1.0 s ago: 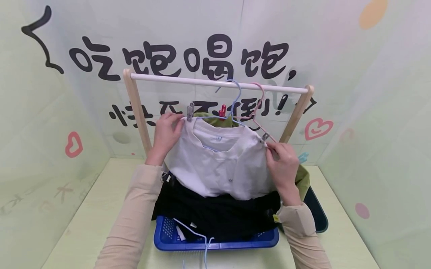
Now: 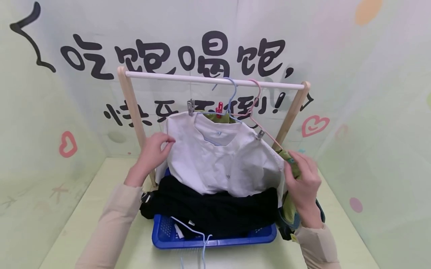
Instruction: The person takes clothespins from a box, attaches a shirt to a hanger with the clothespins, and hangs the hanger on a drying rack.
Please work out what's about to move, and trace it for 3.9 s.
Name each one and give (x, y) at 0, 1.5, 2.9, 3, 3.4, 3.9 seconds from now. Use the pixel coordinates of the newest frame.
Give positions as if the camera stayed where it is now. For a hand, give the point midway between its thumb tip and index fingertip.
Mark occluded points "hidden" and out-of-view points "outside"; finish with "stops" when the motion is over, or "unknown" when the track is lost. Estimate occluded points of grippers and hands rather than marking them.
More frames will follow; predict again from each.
light blue hanger: (203, 236) (202, 237) (213, 194) (213, 191) (213, 187) (214, 184)
left hand: (168, 142) (151, 207) (151, 194) stops
right hand: (282, 156) (290, 206) (301, 203) (303, 202) (307, 202) (308, 198)

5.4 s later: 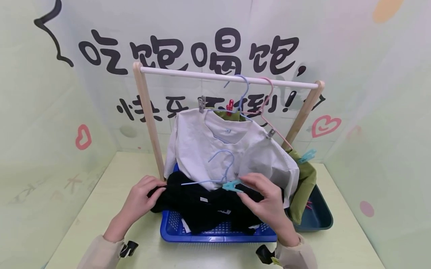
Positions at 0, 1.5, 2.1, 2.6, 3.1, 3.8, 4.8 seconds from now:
black printed T-shirt: (220, 205) (224, 206) (228, 203) (214, 208) (219, 206) (220, 205) (221, 209)
turquoise clothespin: (232, 186) (173, 184) (173, 183) (172, 184) (171, 185) (170, 186) (171, 191)
left hand: (160, 187) (159, 188) (160, 188) (160, 189) (160, 189) (160, 189) (158, 195)
right hand: (232, 186) (169, 179) (166, 180) (198, 194) (233, 198) (279, 210) (303, 203)

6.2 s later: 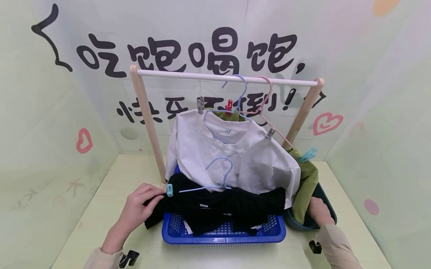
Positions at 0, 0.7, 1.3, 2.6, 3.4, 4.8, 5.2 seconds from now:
black printed T-shirt: (221, 208) (220, 207) (221, 207) (221, 208) (220, 208) (221, 200) (219, 179)
light blue hanger: (224, 185) (224, 186) (223, 185) (224, 186) (224, 186) (233, 164) (232, 123)
turquoise clothespin: (170, 190) (170, 189) (169, 189) (170, 190) (169, 190) (173, 164) (172, 121)
red clothespin: hidden (317, 203) (312, 206) (252, 191) (250, 192) (266, 175) (269, 136)
left hand: (158, 195) (158, 194) (158, 194) (157, 195) (156, 195) (161, 169) (158, 128)

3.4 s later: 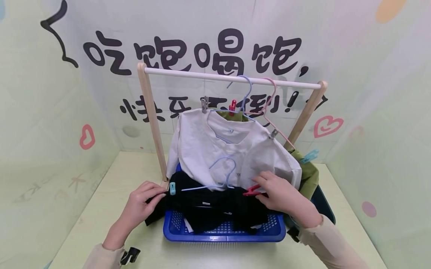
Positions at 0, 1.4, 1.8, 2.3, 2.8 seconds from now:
black printed T-shirt: (222, 207) (224, 198) (223, 178) (222, 166) (220, 173)
light blue hanger: (226, 185) (236, 163) (237, 124) (234, 100) (227, 110)
turquoise clothespin: (172, 188) (177, 163) (178, 120) (181, 96) (175, 109)
red clothespin: (253, 191) (269, 175) (274, 137) (268, 111) (258, 121)
left hand: (160, 193) (166, 167) (164, 126) (167, 105) (161, 117)
right hand: (250, 190) (278, 187) (283, 154) (279, 130) (271, 138)

